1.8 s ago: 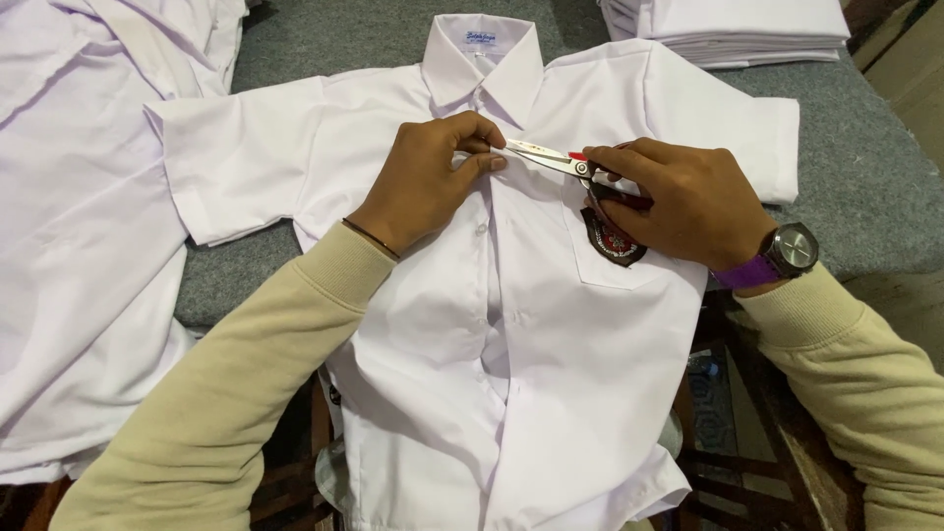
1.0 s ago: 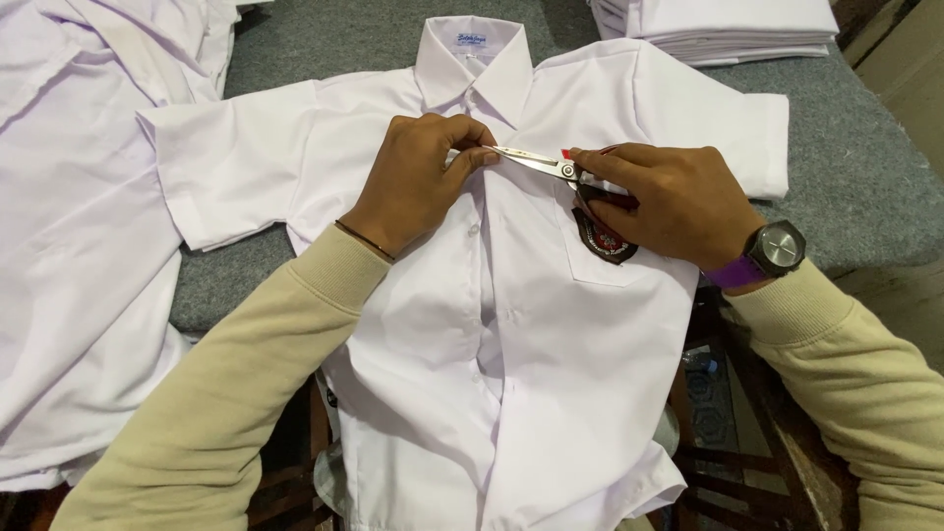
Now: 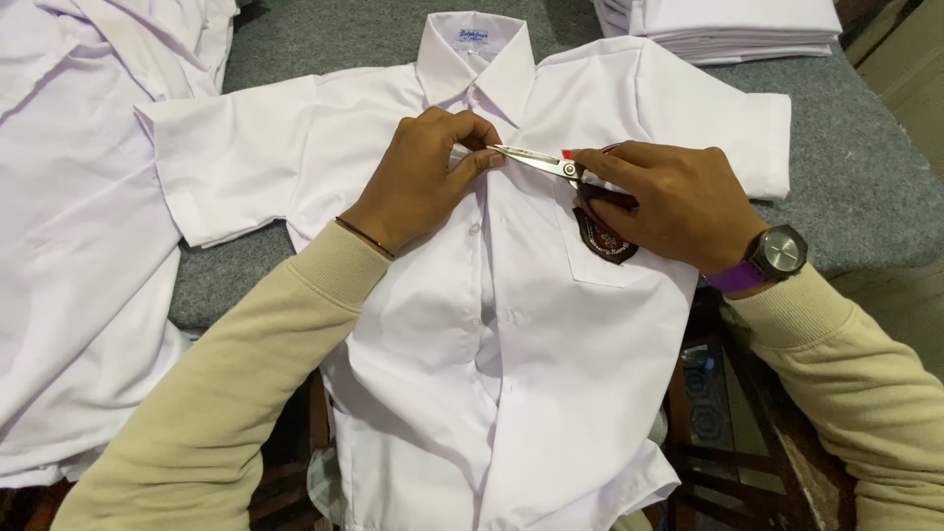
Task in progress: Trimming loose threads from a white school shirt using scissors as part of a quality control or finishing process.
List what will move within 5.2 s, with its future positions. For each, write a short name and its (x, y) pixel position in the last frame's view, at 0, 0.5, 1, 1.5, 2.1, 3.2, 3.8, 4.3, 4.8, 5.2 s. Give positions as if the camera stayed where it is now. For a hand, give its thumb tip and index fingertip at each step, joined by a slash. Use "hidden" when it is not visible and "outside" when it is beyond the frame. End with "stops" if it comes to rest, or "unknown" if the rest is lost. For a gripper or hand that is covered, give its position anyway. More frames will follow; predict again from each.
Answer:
right hand: (596, 203)/(578, 158) (597, 201)/(574, 156) (596, 201)/(573, 157) (593, 201)/(570, 157) (585, 194)/(573, 155) (582, 191)/(571, 152) stops

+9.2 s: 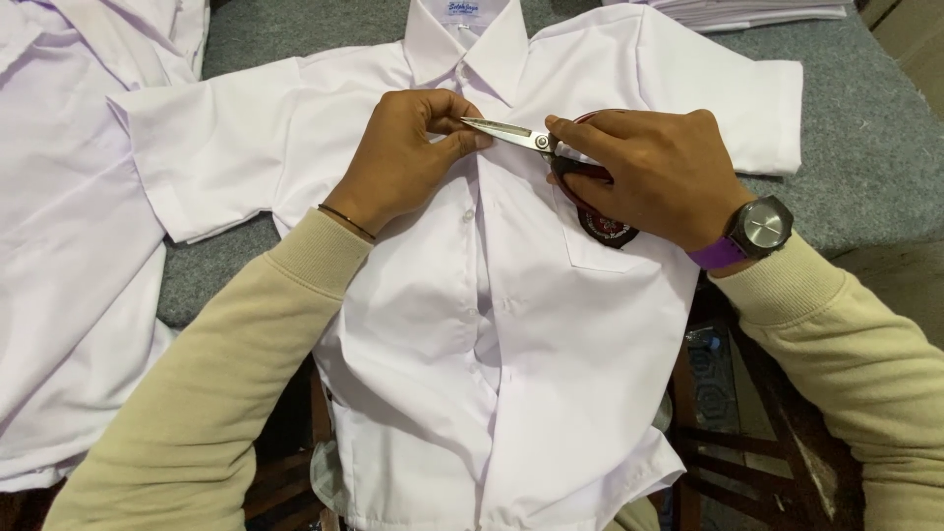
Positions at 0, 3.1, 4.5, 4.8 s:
red-handled scissors: (546, 143) (871, 104) stops
white short-sleeved school shirt with badge: (490, 265) (486, 255) (482, 211) (475, 204)
left hand: (486, 141)/(487, 136) (334, 354)/(315, 304) (335, 47)/outside (451, 438)/(446, 427)
right hand: (562, 167)/(553, 125) (651, 89)/(646, 57) outside (575, 411)/(560, 343)

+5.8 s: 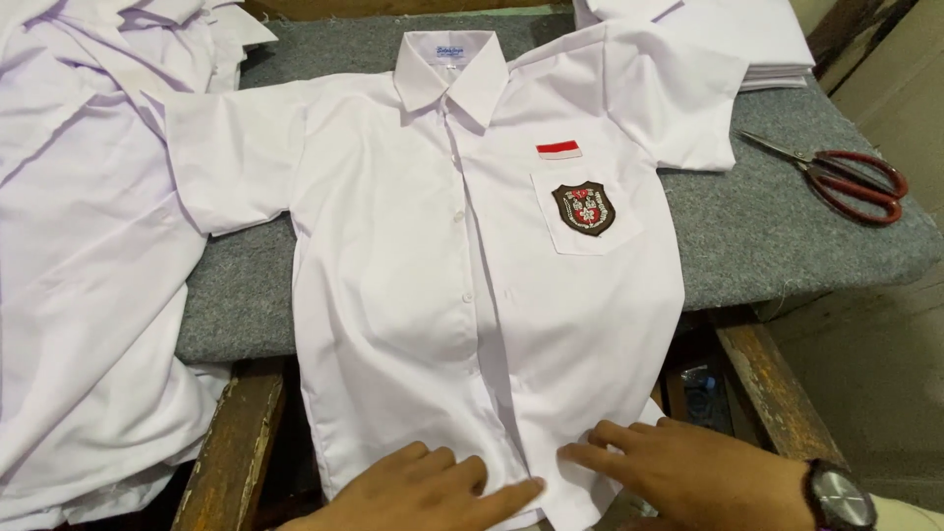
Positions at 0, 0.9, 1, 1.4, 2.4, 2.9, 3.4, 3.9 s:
left hand: (485, 524)/(520, 492) (452, 160)/(464, 146) (450, 162)/(465, 144) (453, 164)/(454, 151) (455, 161)/(459, 159) (457, 158)/(457, 155) (458, 159)/(459, 153) (454, 146)/(458, 146)
right hand: (633, 526)/(561, 460) (474, 149)/(476, 163) (470, 150)/(476, 163) (472, 152)/(478, 155) (475, 146)/(478, 159) (473, 146)/(477, 155) (475, 146)/(473, 156) (472, 162)/(469, 155)

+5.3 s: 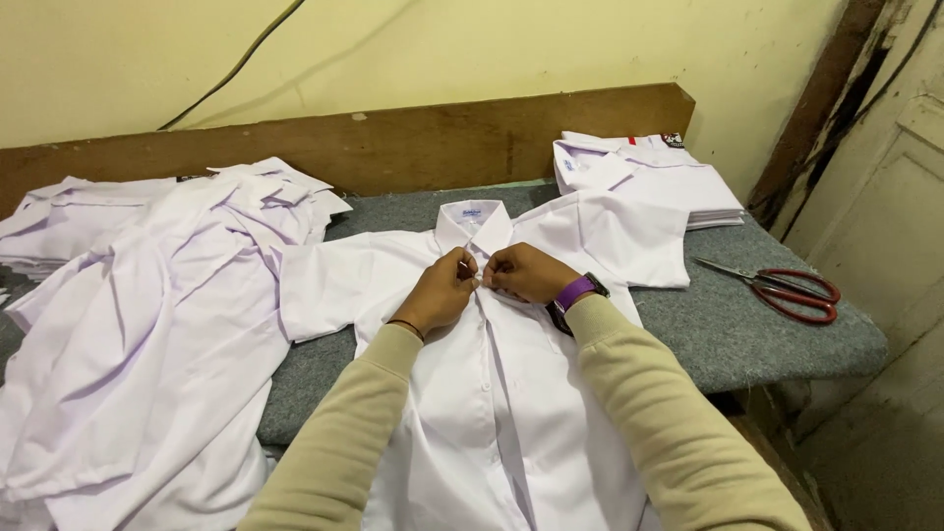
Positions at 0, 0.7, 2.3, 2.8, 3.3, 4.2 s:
white short-sleeved school shirt with badge: (493, 369) (496, 358) (492, 352) (496, 353) (496, 350) (496, 344)
left hand: (475, 280)/(475, 272) (517, 382)/(543, 372) outside unknown
right hand: (492, 280)/(491, 285) (468, 248)/(477, 247) (532, 361)/(535, 354) (581, 520)/(578, 511) (521, 485)/(510, 454) (677, 192)/(680, 194)

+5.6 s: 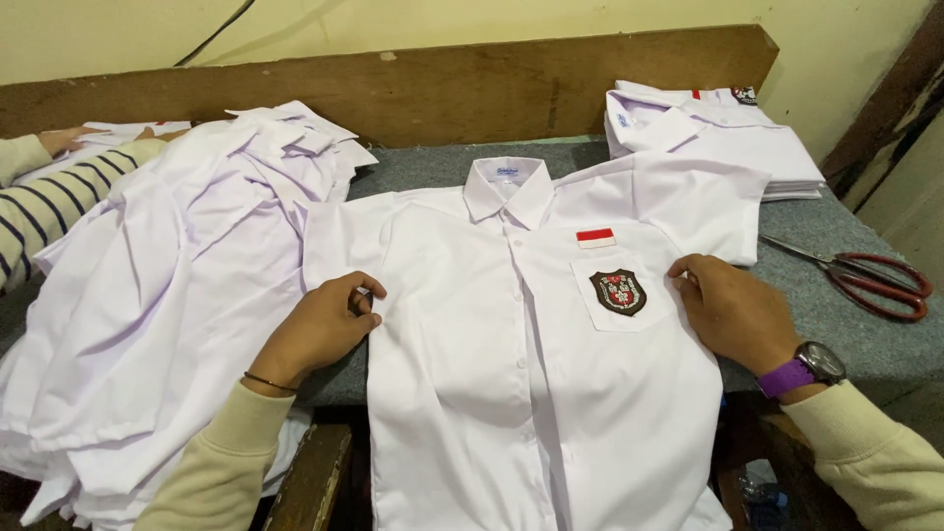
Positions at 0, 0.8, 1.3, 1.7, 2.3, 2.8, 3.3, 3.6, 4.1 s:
left hand: (372, 319)/(381, 305) (517, 314)/(521, 299) (537, 345)/(564, 315) (548, 358)/(563, 356) (564, 396)/(575, 391) (611, 499)/(623, 505) unknown
right hand: (685, 281)/(677, 275) (539, 299)/(531, 294) (548, 239)/(528, 217) (511, 212)/(513, 204) (521, 198)/(517, 204) (532, 204)/(519, 190) (551, 218)/(538, 184) (661, 214)/(669, 183) (715, 188)/(734, 174)

